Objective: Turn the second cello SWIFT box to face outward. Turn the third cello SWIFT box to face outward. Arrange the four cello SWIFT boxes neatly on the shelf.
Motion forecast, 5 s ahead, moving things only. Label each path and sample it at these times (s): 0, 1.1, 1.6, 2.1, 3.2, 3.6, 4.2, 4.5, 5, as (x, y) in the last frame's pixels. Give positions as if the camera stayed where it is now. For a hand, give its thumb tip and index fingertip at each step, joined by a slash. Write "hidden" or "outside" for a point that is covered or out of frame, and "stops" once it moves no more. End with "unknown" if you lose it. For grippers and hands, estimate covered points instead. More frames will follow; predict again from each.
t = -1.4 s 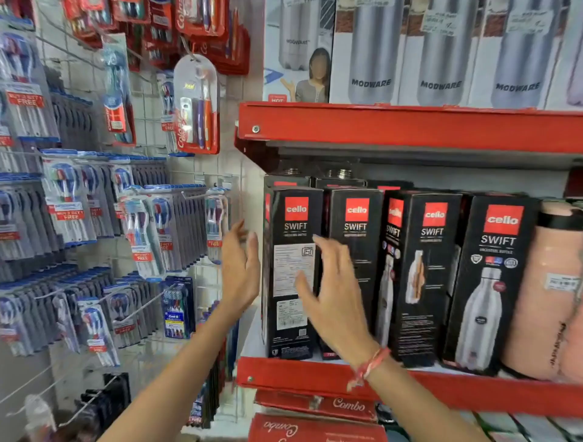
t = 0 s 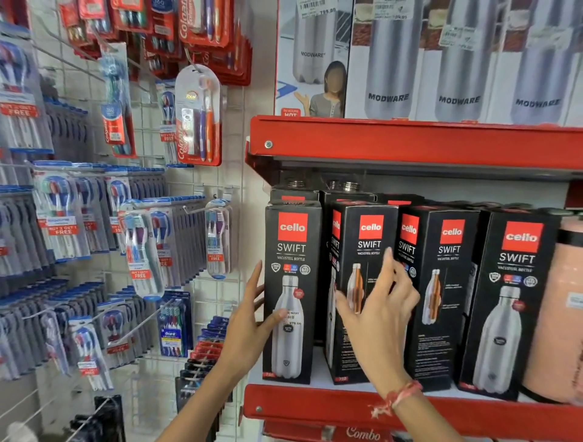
black cello SWIFT box: (437, 296) (437, 296) (438, 297) (457, 283) (437, 299) (432, 298) stops
left hand: (287, 310)/(259, 260) (364, 308)/(334, 247) (359, 306)/(338, 255) (435, 304)/(390, 259) (395, 311)/(392, 276) (295, 301)/(261, 276) (266, 329)/(265, 304) (301, 336)/(310, 315) (341, 328)/(337, 313)
right hand: (338, 292)/(388, 250) (377, 287)/(391, 234) (421, 296)/(470, 257) (452, 299)/(506, 236) (444, 284)/(469, 242) (319, 314)/(331, 283) unknown

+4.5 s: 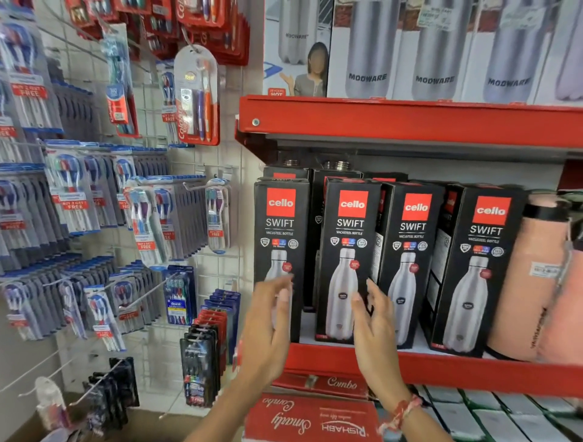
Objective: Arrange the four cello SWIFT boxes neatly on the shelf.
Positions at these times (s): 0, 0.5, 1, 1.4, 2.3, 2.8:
black cello SWIFT box: (474, 270) (474, 270) (474, 270) (474, 270) (474, 270) (459, 270)
left hand: (283, 291)/(293, 276) (321, 288)/(321, 278) (312, 293)/(328, 300) (400, 302)/(385, 291) (431, 312)/(434, 306) (453, 318)/(425, 317)
right hand: (354, 294)/(363, 276) (366, 294)/(372, 276) (370, 313)/(365, 284) (428, 295)/(426, 283) (497, 326)/(497, 310) (495, 324)/(474, 312)

